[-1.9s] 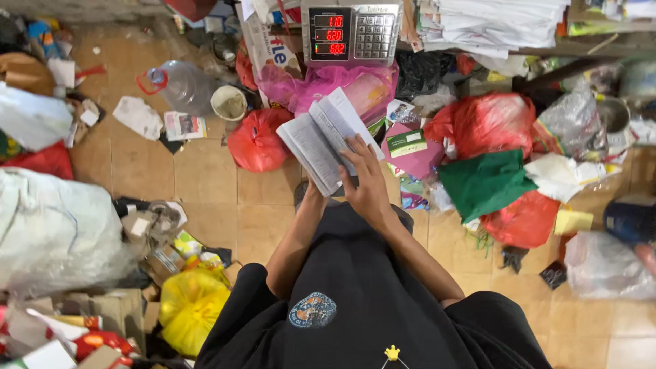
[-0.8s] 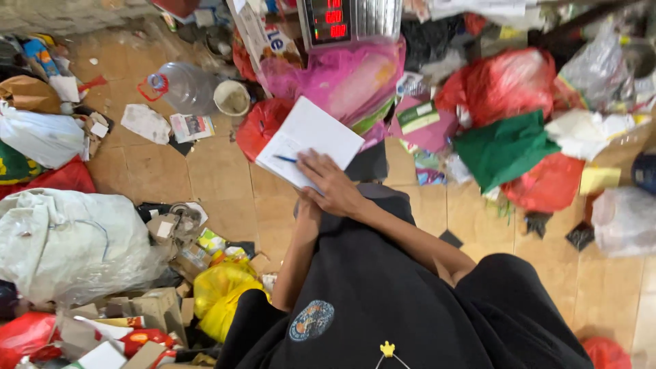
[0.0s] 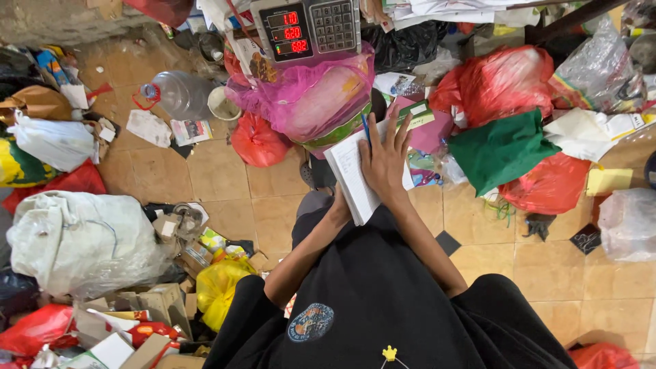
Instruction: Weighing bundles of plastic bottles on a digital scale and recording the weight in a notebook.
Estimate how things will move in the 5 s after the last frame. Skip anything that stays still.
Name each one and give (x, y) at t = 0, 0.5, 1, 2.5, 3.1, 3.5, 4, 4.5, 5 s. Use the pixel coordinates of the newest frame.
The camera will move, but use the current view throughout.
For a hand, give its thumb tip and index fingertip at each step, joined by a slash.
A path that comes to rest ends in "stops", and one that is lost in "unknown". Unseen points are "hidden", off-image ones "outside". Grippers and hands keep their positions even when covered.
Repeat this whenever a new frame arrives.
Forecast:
notebook with lime green cover: (361, 172) (337, 142) (319, 149) (325, 165) (321, 166) (315, 165) (303, 165) (294, 168) (282, 166)
blue pen: (366, 129) (292, 149) (291, 129) (356, 205) (358, 201) (352, 197) (347, 192) (338, 190) (323, 183)
left hand: (345, 167)/(364, 155) (317, 163)/(334, 153) (299, 150)/(313, 142) (308, 170)/(309, 149) (303, 174)/(311, 163) (299, 174)/(307, 165) (289, 174)/(297, 163) (281, 176)/(288, 163) (268, 175)/(274, 163)
right hand: (362, 140)/(370, 114) (301, 170)/(291, 148) (304, 146)/(282, 130) (304, 165)/(315, 171) (301, 164)/(317, 173) (296, 162)/(312, 172) (289, 161)/(307, 172) (285, 160)/(302, 173) (270, 158)/(287, 171)

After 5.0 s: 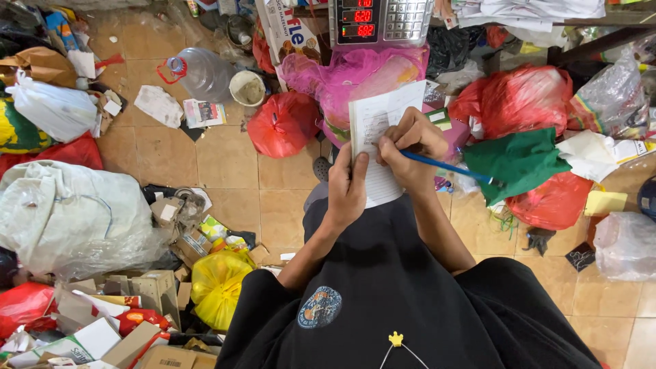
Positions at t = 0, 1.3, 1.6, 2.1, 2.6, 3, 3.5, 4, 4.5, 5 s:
blue pen: (439, 164) (453, 165) (444, 168) (444, 164) (443, 164) (447, 161) (451, 157) stops
left hand: (364, 154)/(369, 143) (374, 154)/(371, 135) (376, 157)/(373, 138) (373, 159)/(370, 139) (373, 161)/(371, 141) (375, 159)/(372, 141) (375, 157)/(371, 139) (376, 156)/(371, 138) (375, 159)/(371, 140) (374, 165)/(369, 146)
right hand: (380, 135)/(399, 149) (394, 133)/(414, 146) (385, 138)/(405, 150) (383, 139)/(403, 149) (383, 138)/(404, 150) (388, 137)/(409, 148) (394, 131)/(417, 143) (401, 128)/(421, 142) (402, 129)/(422, 142) (401, 135)/(422, 146)

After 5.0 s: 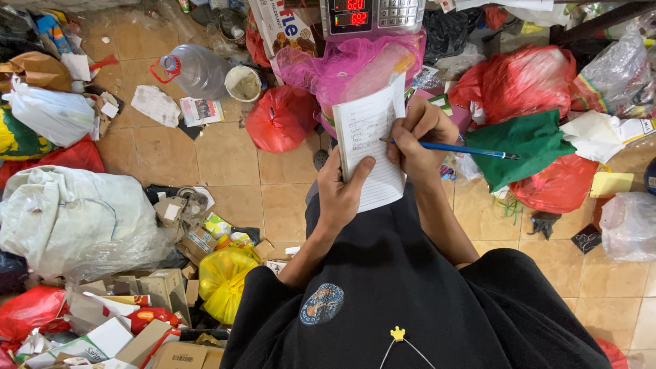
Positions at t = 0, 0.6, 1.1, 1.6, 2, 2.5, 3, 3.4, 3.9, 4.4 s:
notebook with lime green cover: (371, 147) (369, 151) (373, 156) (375, 156) (369, 155) (370, 160) (373, 158) (370, 159) (355, 148) (357, 135)
blue pen: (452, 149) (461, 161) (444, 167) (458, 174) (445, 166) (446, 168) (454, 184) (446, 179) (424, 171) (427, 156)
left hand: (370, 160)/(365, 141) (361, 164)/(355, 142) (378, 168)/(373, 145) (376, 168)/(372, 147) (373, 165)/(369, 146) (374, 169)/(368, 148) (377, 169)/(372, 147) (373, 168)/(370, 148) (356, 156)/(355, 135) (357, 143)/(356, 123)
right hand: (397, 129)/(419, 139) (414, 138)/(434, 146) (390, 139)/(411, 151) (401, 140)/(421, 153) (392, 135)/(411, 149) (395, 140)/(413, 154) (404, 141)/(422, 158) (394, 143)/(413, 157) (376, 133)/(392, 147) (381, 116)/(397, 131)

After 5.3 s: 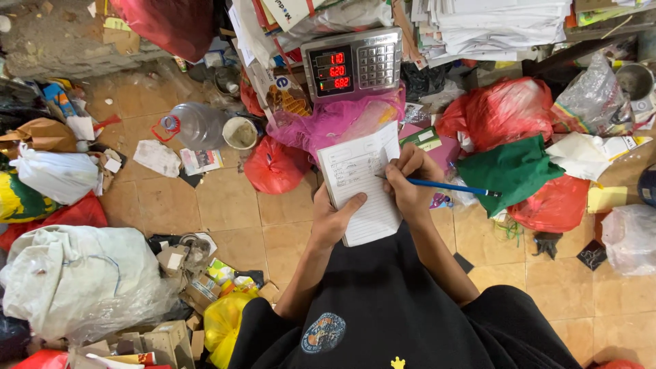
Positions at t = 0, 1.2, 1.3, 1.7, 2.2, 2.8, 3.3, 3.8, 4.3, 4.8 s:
notebook with lime green cover: (361, 184) (355, 199) (356, 201) (356, 203) (358, 205) (357, 206) (357, 215) (332, 210) (330, 207) (352, 203)
blue pen: (441, 186) (442, 192) (445, 197) (444, 201) (444, 206) (451, 200) (380, 215) (349, 209) (329, 220) hidden
left hand: (364, 195)/(357, 176) (360, 204)/(354, 183) (360, 206)/(355, 184) (360, 209)/(355, 188) (361, 210)/(353, 189) (358, 213)/(351, 190) (361, 191)/(366, 175) (323, 193)/(332, 180) (314, 183)/(327, 173) (350, 170)/(356, 160)
right hand: (387, 164)/(405, 177) (391, 171)/(410, 184) (393, 174)/(412, 187) (393, 176)/(413, 189) (399, 180)/(416, 194) (409, 174)/(421, 183) (357, 188)/(353, 177) (349, 184)/(328, 170) (327, 201)/(318, 184) (375, 177)/(372, 161)

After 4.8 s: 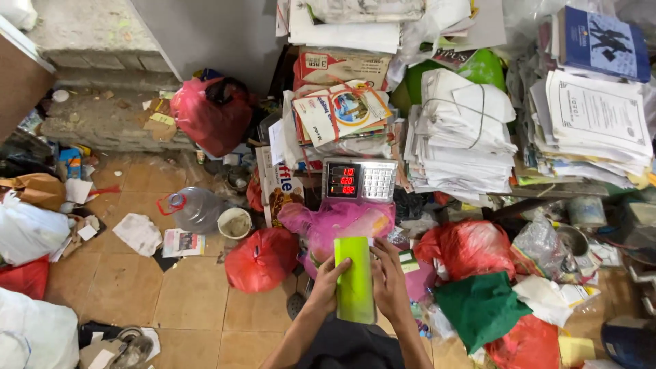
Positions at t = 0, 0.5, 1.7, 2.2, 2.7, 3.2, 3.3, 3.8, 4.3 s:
notebook with lime green cover: (355, 279) (374, 260) (335, 113) (332, 112) (332, 112) (332, 112) (332, 112) hidden hidden
pink plastic bag of bottles: (343, 223) (343, 223) (343, 223) (346, 229) (355, 230) (379, 274) (386, 300) outside outside
left hand: (347, 259)/(353, 252) (356, 252)/(327, 234) (328, 153)/(323, 137) (320, 246)/(310, 225) (325, 251)/(327, 242) (380, 350)/(386, 337) outside/(401, 366) outside outside
right hand: (373, 264)/(372, 248) (375, 274)/(378, 244) (339, 138)/(355, 130) (337, 260)/(360, 248) (341, 279)/(371, 269) (356, 326)/(375, 298) (367, 344)/(380, 326) outside outside

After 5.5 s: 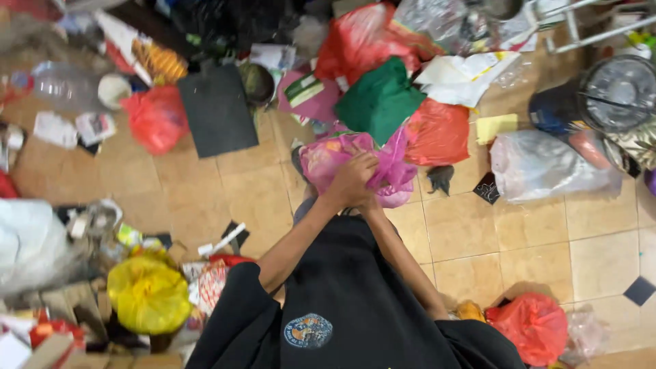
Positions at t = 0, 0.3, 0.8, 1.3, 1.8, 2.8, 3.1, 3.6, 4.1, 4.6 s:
pink plastic bag of bottles: (359, 166) (355, 172) (336, 146) (306, 113) (316, 75) (341, 38) stops
left hand: (375, 186)/(377, 165) (366, 195)/(356, 167) (294, 177)/(287, 131) (257, 96)/(247, 86) (309, 68)/(301, 53) (283, 118)/(271, 111) (271, 137)/(259, 125) (242, 170)/(230, 156) (249, 178)/(236, 163) (267, 174)/(257, 155)
right hand: (349, 177)/(350, 152) (355, 177)/(350, 166) (333, 142)/(338, 139) (300, 107)/(306, 105) (332, 71)/(334, 67) (293, 115)/(295, 93) (285, 120)/(289, 93) (251, 174)/(259, 147) (251, 178)/(258, 150) (266, 178)/(280, 151)

